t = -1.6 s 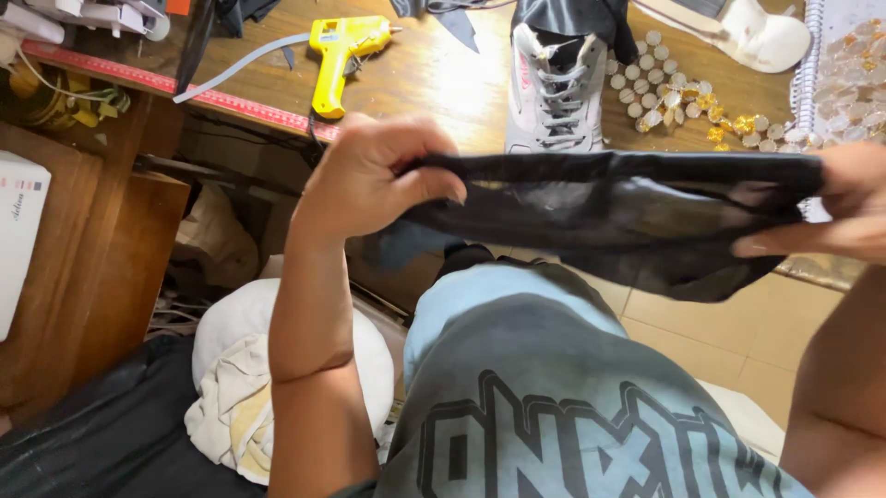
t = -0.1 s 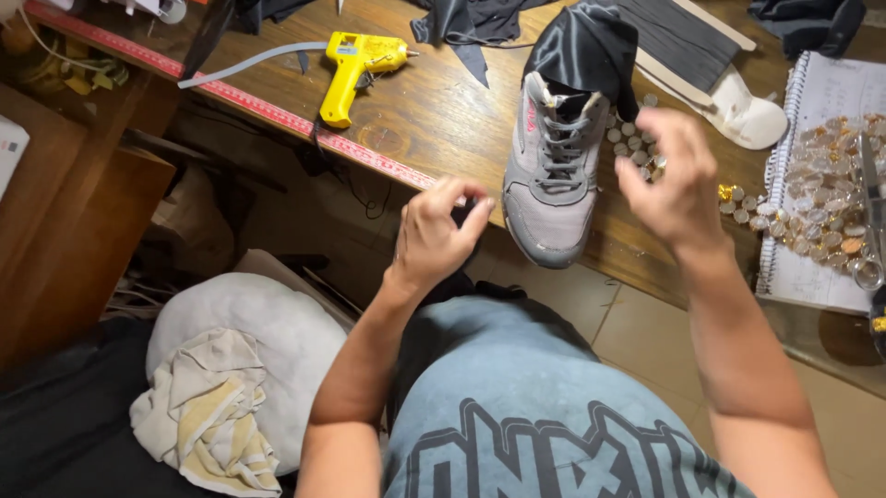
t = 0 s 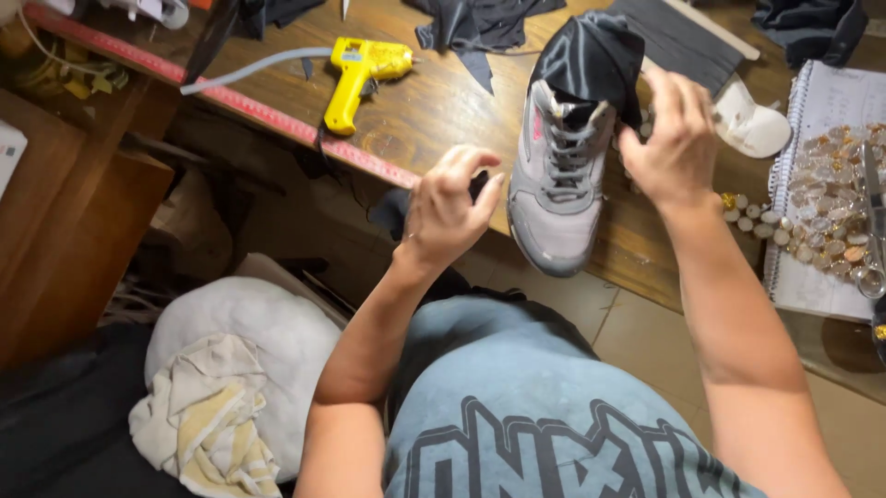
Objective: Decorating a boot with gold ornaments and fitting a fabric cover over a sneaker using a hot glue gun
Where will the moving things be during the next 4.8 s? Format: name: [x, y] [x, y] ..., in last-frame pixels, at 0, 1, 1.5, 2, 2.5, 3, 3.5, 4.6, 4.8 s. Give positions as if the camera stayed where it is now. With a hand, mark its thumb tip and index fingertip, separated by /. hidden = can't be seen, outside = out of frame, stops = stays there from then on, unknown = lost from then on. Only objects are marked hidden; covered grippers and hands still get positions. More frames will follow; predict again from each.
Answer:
gray sneaker: [561, 180] [561, 180] [561, 180] [561, 180] [561, 180] [561, 180] [550, 170] [559, 155] [559, 155]
black satin cover piece: [415, 214] [442, 163] [442, 163] [442, 163] [442, 163] [442, 163] [442, 163] [462, 215] [486, 248]
black satin ankle sleeve: [591, 62] outside outside outside outside [608, 18] [592, 31] [586, 53] [586, 53]
left hand: [496, 178]/[496, 165] outside outside [566, 22]/[560, 19] outside [504, 89]/[507, 65] [525, 138]/[530, 91] [517, 186]/[521, 158] [506, 218]/[509, 188]
right hand: [640, 120]/[648, 90] outside outside outside outside outside [542, 86]/[613, 24] [499, 251]/[501, 194] [535, 265]/[540, 268]

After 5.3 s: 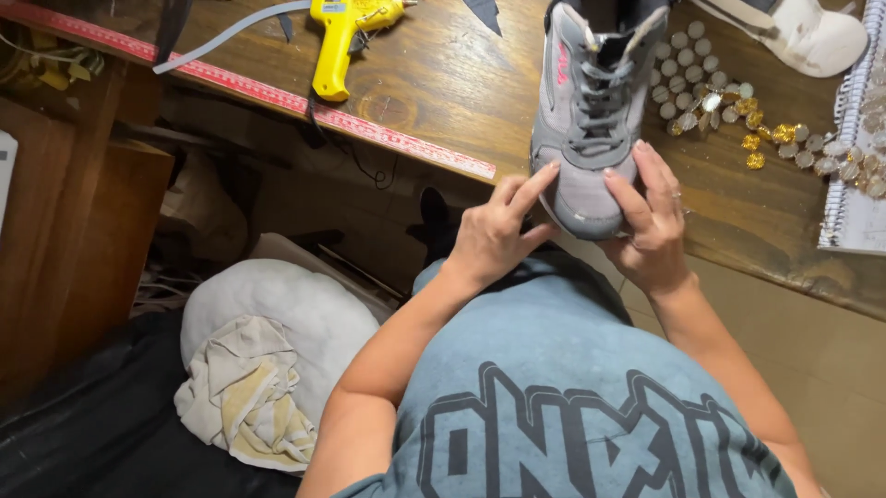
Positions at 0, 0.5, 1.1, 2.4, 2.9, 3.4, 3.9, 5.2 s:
gray sneaker: [592, 122] [597, 89] [540, 134] [451, 215] [451, 199] stops
black satin cover piece: [461, 181] [414, 139] [414, 139] hidden hidden outside outside outside
black satin ankle sleeve: [609, 11] outside outside hidden hidden hidden hidden hidden
left hand: [553, 227]/[552, 167] [578, 205]/[557, 103] [494, 215]/[505, 126] [384, 230]/[444, 192] [422, 92]/[434, 89] outside outside [363, 82]/[326, 76]
right hand: [582, 207]/[609, 171] [594, 219]/[676, 113] [545, 218]/[579, 144] [475, 281]/[475, 208] [501, 212]/[495, 138] outside unknown

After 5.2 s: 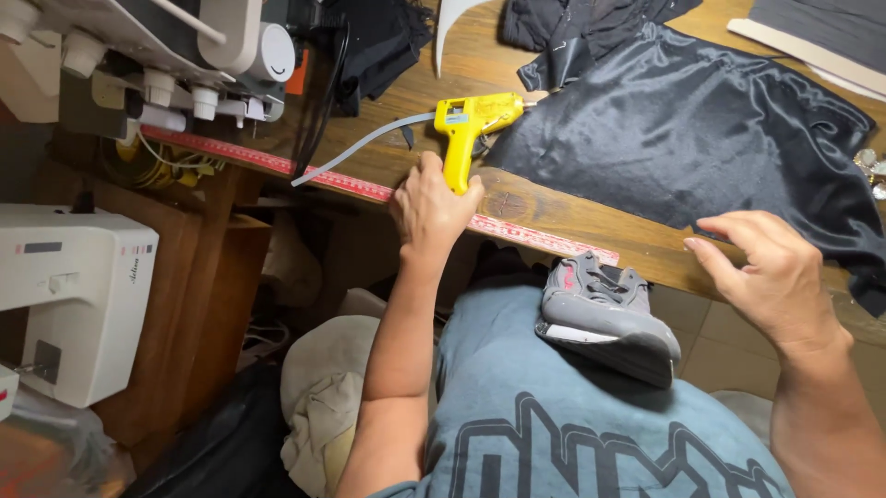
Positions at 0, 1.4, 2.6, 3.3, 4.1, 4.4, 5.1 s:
gray sneaker: [606, 315] [612, 330] [619, 334] [620, 335] [618, 333] [618, 333] [608, 325]
black satin cover piece: [692, 138] [692, 138] [692, 138] [692, 138] [692, 138] [692, 138] [744, 161]
yellow hot glue gun: [471, 127] [850, 380] [803, 359] [811, 360] [826, 384] [835, 387] outside
left hand: [475, 180]/[440, 176] [582, 390]/[651, 325] [560, 383]/[664, 324] [559, 383]/[662, 324] [560, 382]/[664, 325] [561, 378]/[665, 324] [641, 208]/[634, 183]
right hand: [695, 238]/[705, 227] [878, 445]/[856, 415] [811, 424]/[778, 375] [844, 431]/[829, 388] [847, 449]/[851, 424] [849, 447]/[829, 425] outside

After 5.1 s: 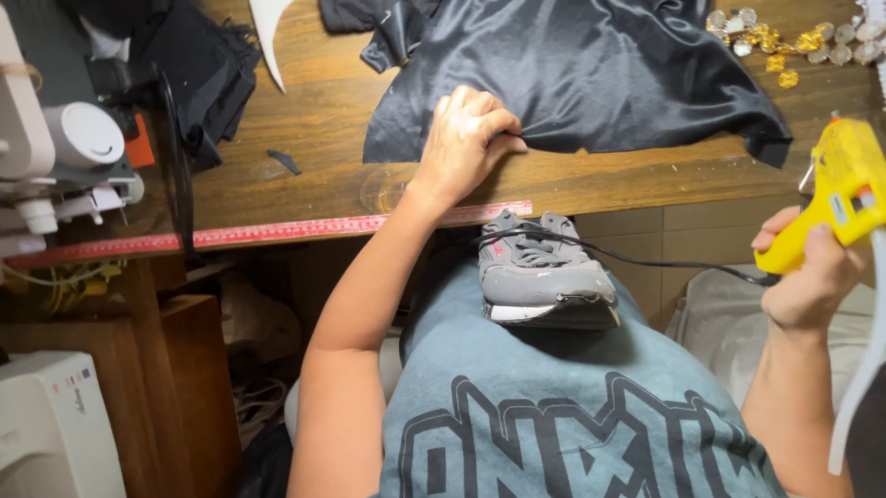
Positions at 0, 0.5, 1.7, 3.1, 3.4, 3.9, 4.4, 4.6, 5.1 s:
black satin cover piece: [581, 76] [391, 118] [392, 183] [436, 181] [430, 176] [485, 185] [523, 200] [532, 204] [545, 234]
yellow hot glue gun: [835, 187] [755, 136] [605, 81] stops
left hand: [530, 150]/[513, 128] [259, 79]/[271, 67] [306, 128]/[295, 124] [397, 131]/[391, 123] [389, 107]/[387, 119] [446, 147]/[447, 152] [506, 204]/[507, 169] [508, 203]/[509, 187] [502, 262]/[516, 241]
right hand: [817, 229]/[804, 206] [741, 184]/[776, 140] [525, 93]/[535, 81] [466, 111]/[478, 106] [471, 113]/[468, 104] [522, 130]/[529, 136] [574, 185]/[573, 171] [586, 191]/[589, 186] [613, 252]/[597, 244]

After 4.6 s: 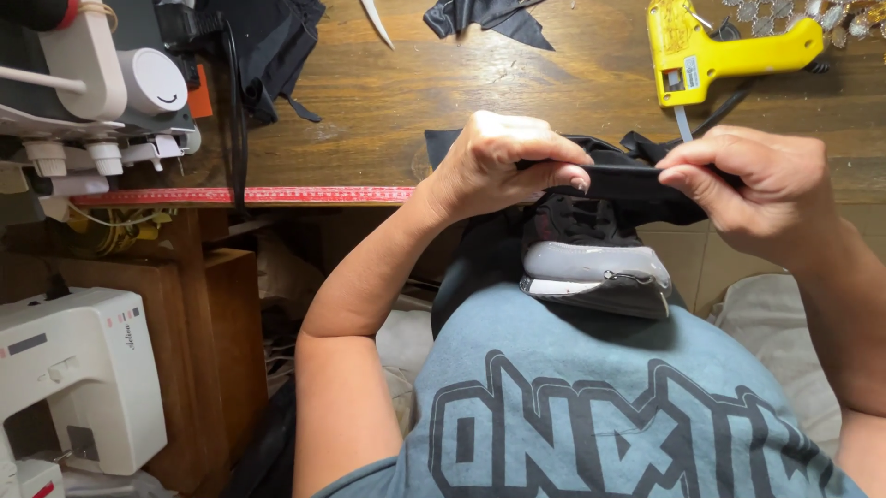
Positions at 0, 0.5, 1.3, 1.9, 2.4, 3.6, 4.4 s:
gray sneaker: [592, 263] [592, 263] [592, 263] [608, 290] [618, 294] [633, 294] [614, 296]
black satin cover piece: [609, 183] [632, 212] [619, 232] [615, 232] [640, 219] [628, 218] [609, 219]
left hand: [582, 179]/[585, 162] [578, 238]/[596, 218] [569, 265]/[586, 257] [568, 273]/[582, 274] [548, 264]/[590, 279] [608, 378]/[652, 275] [562, 341]/[630, 276]
right hand: [666, 175]/[669, 170] [697, 240]/[681, 230] [712, 266]/[687, 259] [702, 285]/[678, 278] [709, 292]/[681, 292] [702, 300]/[683, 291] [683, 320]/[645, 278]

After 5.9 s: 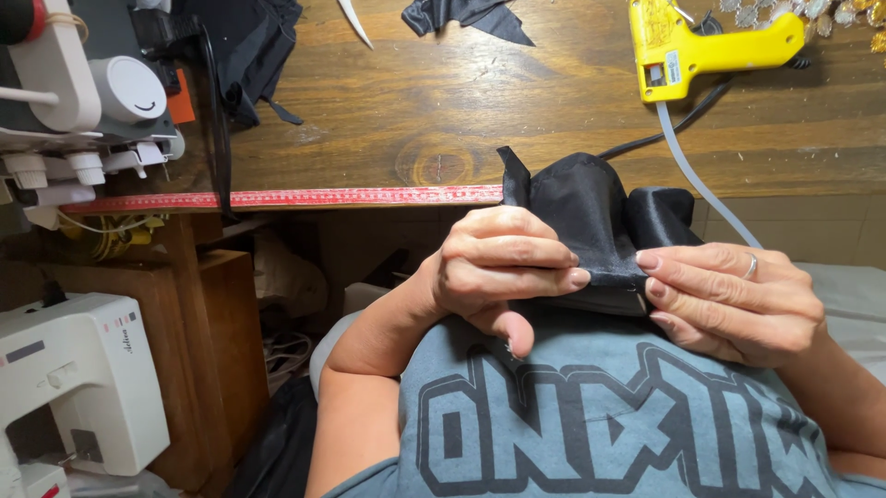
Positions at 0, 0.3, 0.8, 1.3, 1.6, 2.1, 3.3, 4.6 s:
gray sneaker: [598, 293] [607, 286] [586, 288] [594, 277] [598, 275] [597, 280] [580, 288] [619, 283]
black satin cover piece: [588, 221] [597, 220] [582, 216] [592, 219] [594, 215] [600, 218] [579, 224] [633, 228]
left hand: [525, 357]/[582, 277] [547, 313]/[572, 270] [583, 261]/[560, 246] [547, 260]/[558, 246] [535, 251]/[542, 245] [528, 252]/[539, 260] [488, 293]/[509, 253] [575, 326]/[582, 228]
right hand: [653, 308]/[655, 297] [694, 304]/[693, 291] [603, 271]/[645, 262] [763, 230]/[734, 239] [673, 301]/[711, 260] [685, 288]/[679, 275] [691, 293]/[685, 279] outside

